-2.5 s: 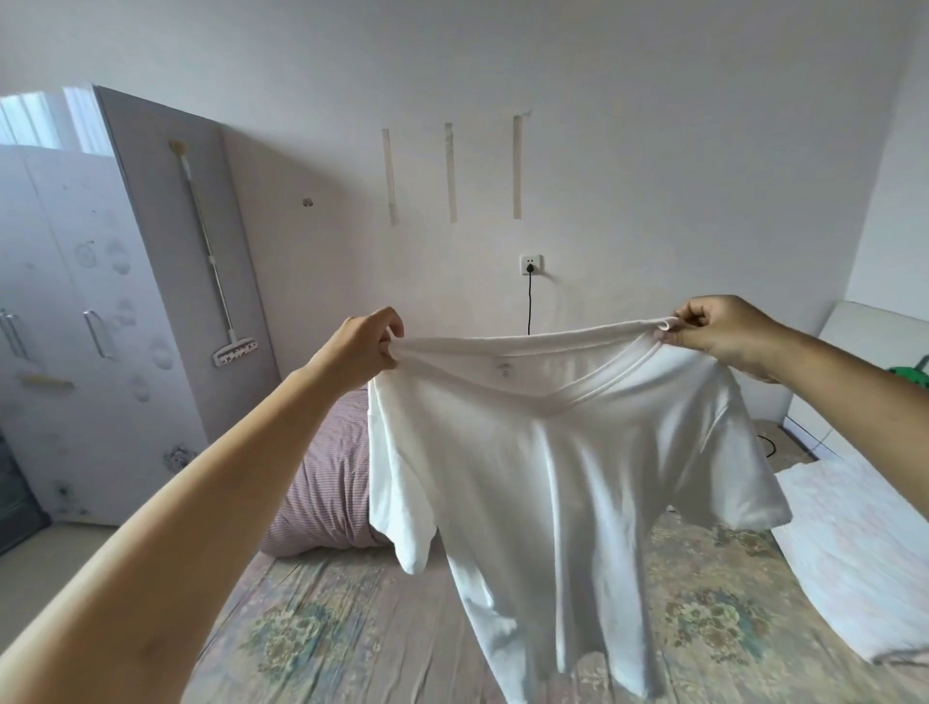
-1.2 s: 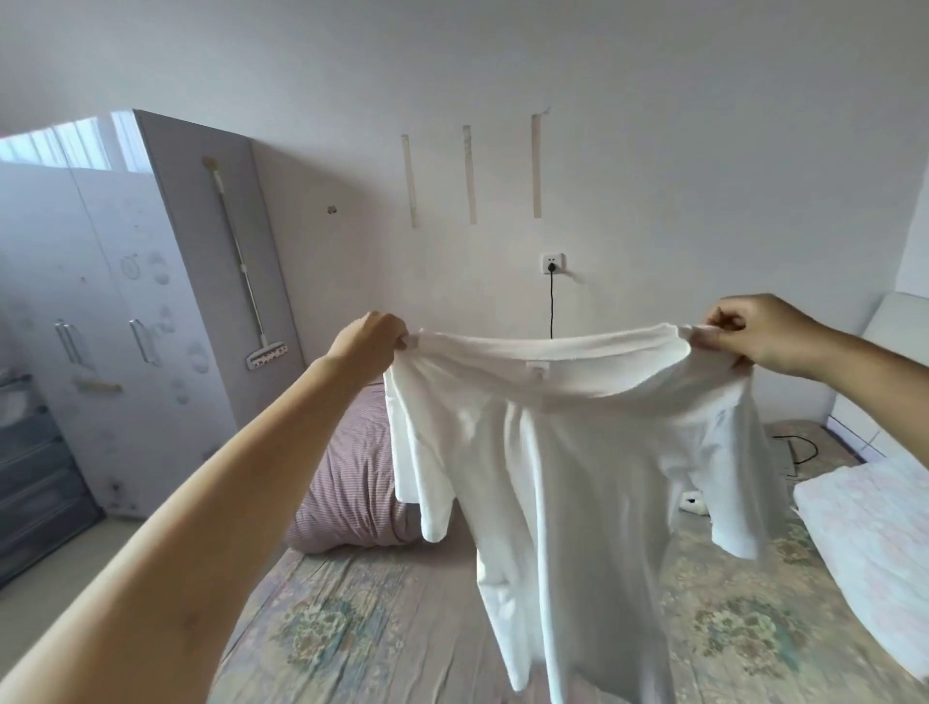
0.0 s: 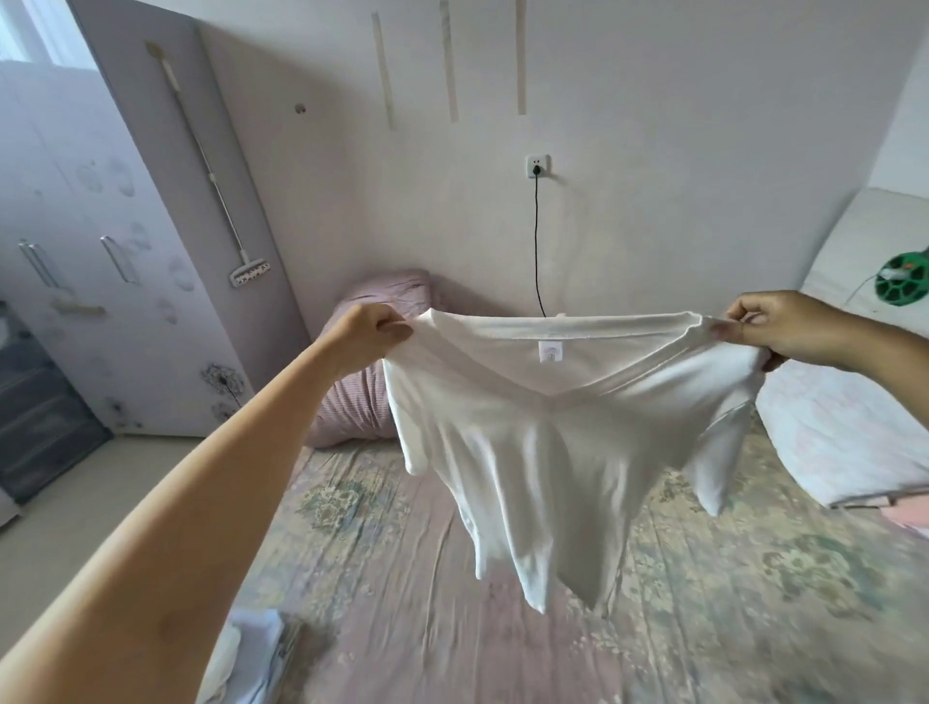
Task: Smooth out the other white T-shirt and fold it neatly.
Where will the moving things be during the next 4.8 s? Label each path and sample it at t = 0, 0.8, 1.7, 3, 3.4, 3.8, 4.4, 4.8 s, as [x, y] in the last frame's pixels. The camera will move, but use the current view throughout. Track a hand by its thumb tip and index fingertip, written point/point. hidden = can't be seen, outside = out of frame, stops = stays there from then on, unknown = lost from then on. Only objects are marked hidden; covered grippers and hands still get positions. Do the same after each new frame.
white V-neck T-shirt: [559, 443] [564, 619] [557, 595] [550, 603] [553, 610] [551, 621] [555, 634] [555, 633]
left hand: [406, 328]/[405, 337] [459, 486]/[454, 488] [508, 509]/[501, 492] outside outside outside outside outside
right hand: [700, 326]/[722, 341] [659, 500]/[679, 507] [593, 509]/[601, 500] outside outside outside outside outside

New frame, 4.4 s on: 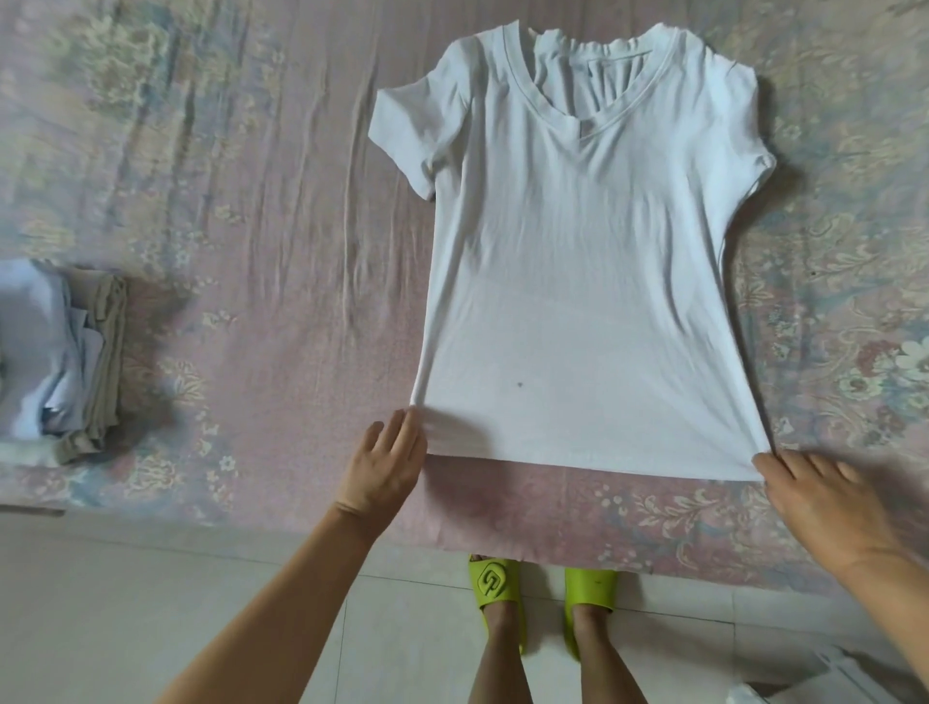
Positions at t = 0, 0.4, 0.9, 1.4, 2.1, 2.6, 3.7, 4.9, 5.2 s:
white V-neck T-shirt: [581, 261] [582, 260] [578, 255] [578, 255] [592, 239] [617, 207] [605, 209] [626, 196] [617, 184]
left hand: [399, 434]/[411, 427] [411, 450]/[423, 416] [523, 420]/[520, 362] [649, 272]/[634, 222] [636, 271]/[611, 232] [770, 134]/[727, 131] [781, 187]/[790, 161] [811, 153]/[806, 143] [694, 115]/[703, 107]
right hand: [807, 513]/[781, 475] [778, 492]/[769, 460] [622, 405]/[627, 359] [784, 155]/[790, 139] [775, 85]/[811, 77] [752, 93]/[768, 98] [821, 63]/[796, 61] [836, 97]/[853, 93] [728, 22]/[745, 16]

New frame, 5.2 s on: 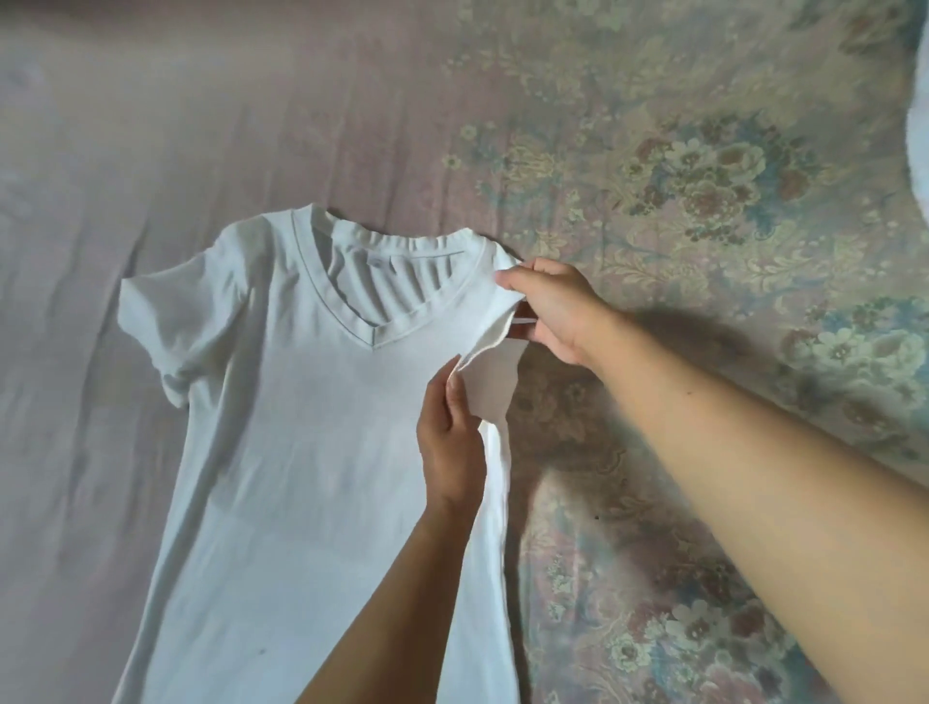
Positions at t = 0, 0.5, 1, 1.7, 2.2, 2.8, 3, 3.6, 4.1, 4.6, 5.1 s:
white V-neck T-shirt: [341, 472] [324, 468] [324, 450] [333, 437] [327, 461] [320, 481] [319, 482] [313, 481] [320, 476] stops
left hand: [451, 375]/[469, 357] [333, 350]/[323, 356] [351, 308]/[329, 347] [338, 286]/[328, 286] [417, 344]/[405, 294] [367, 658]/[375, 600] [335, 648]/[343, 644] outside/[343, 694] outside/[251, 664] [269, 648]/[267, 649] [23, 661]/[21, 637]
right hand: [493, 276]/[503, 279] [480, 274]/[474, 259] [469, 266]/[484, 266] [483, 249]/[512, 244] [483, 360]/[504, 335] outside outside outside outside outside outside

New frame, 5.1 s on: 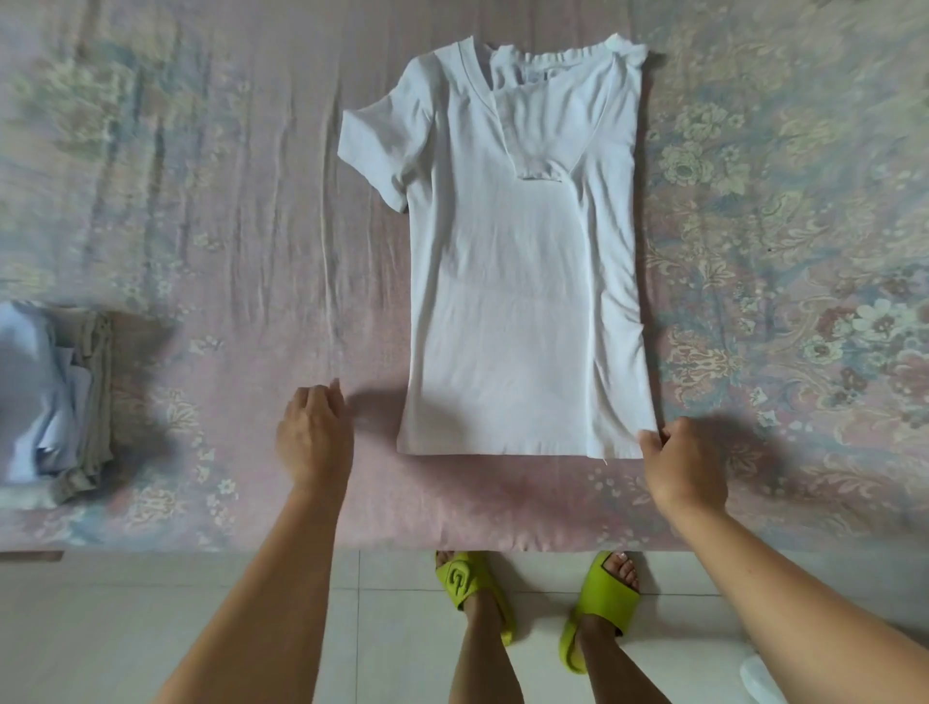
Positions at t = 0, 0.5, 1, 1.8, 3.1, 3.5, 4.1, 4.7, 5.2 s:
white V-neck T-shirt: [520, 254] [515, 254] [520, 283] [519, 268] [541, 250] [546, 254] [545, 259] [548, 262] [556, 278]
left hand: [344, 383]/[325, 385] [392, 431]/[427, 413] [408, 493]/[420, 474] [383, 148]/[367, 137] [460, 98]/[469, 67] [460, 105]/[468, 93] [523, 188]/[528, 151] [515, 439]/[519, 411] [508, 467]/[528, 436]
right hand: [648, 430]/[669, 432] [632, 458]/[596, 412] [643, 520]/[608, 461] [417, 330]/[452, 299] [541, 203]/[557, 199] [570, 148]/[584, 161] [547, 195]/[560, 189] [593, 466]/[630, 417] [620, 471]/[603, 434]

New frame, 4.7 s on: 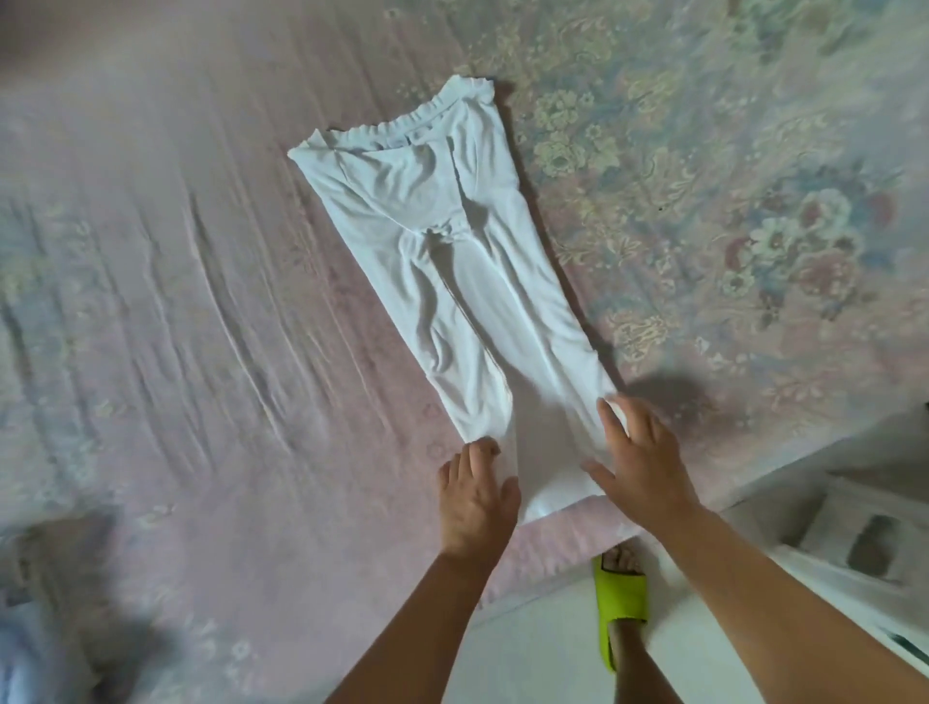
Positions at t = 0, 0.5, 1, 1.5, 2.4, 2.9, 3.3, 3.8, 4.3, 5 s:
white V-neck T-shirt: [472, 298] [485, 310] [486, 311] [494, 331] [503, 366] [484, 328] [487, 333] [480, 271] hidden hidden
left hand: [508, 482]/[501, 454] [512, 506]/[518, 467] [539, 516]/[520, 472] [523, 530]/[529, 498] [442, 381]/[435, 395] [377, 283]/[375, 285] [385, 294]/[329, 282] [354, 248]/[331, 227] unknown
right hand: [587, 469]/[601, 410] [612, 462]/[584, 433] [613, 488]/[580, 441] [640, 483]/[592, 470] [564, 314]/[590, 329] [513, 210]/[513, 221] [499, 225]/[513, 184] [529, 170]/[522, 153] unknown

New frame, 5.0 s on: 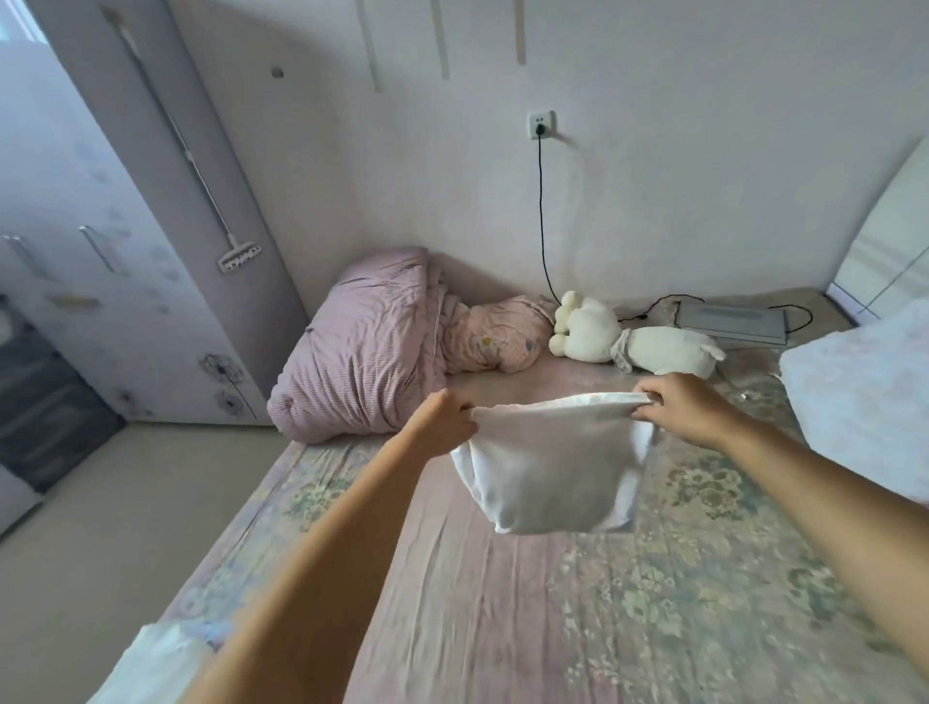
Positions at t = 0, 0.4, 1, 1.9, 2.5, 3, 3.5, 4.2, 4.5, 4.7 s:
white V-neck T-shirt: [555, 462] [562, 584] [542, 615] [542, 636] [547, 652] [546, 649] [586, 639] [583, 651] [584, 645] [584, 655]
left hand: [471, 427]/[463, 429] [480, 565]/[485, 560] [487, 564]/[492, 555] [518, 644]/[520, 620] [539, 662]/[536, 622] [506, 625]/[487, 625] [579, 644]/[581, 620] [589, 650]/[588, 617] [582, 683]/[574, 624] outside/[576, 635]
right hand: [634, 421]/[637, 416] [636, 582]/[651, 577] [588, 572]/[591, 570] [580, 656]/[590, 658] [552, 660]/[563, 640] [556, 703]/[544, 655] [610, 626]/[611, 637] [607, 663]/[610, 629] [582, 673]/[596, 627] outside/[601, 644]

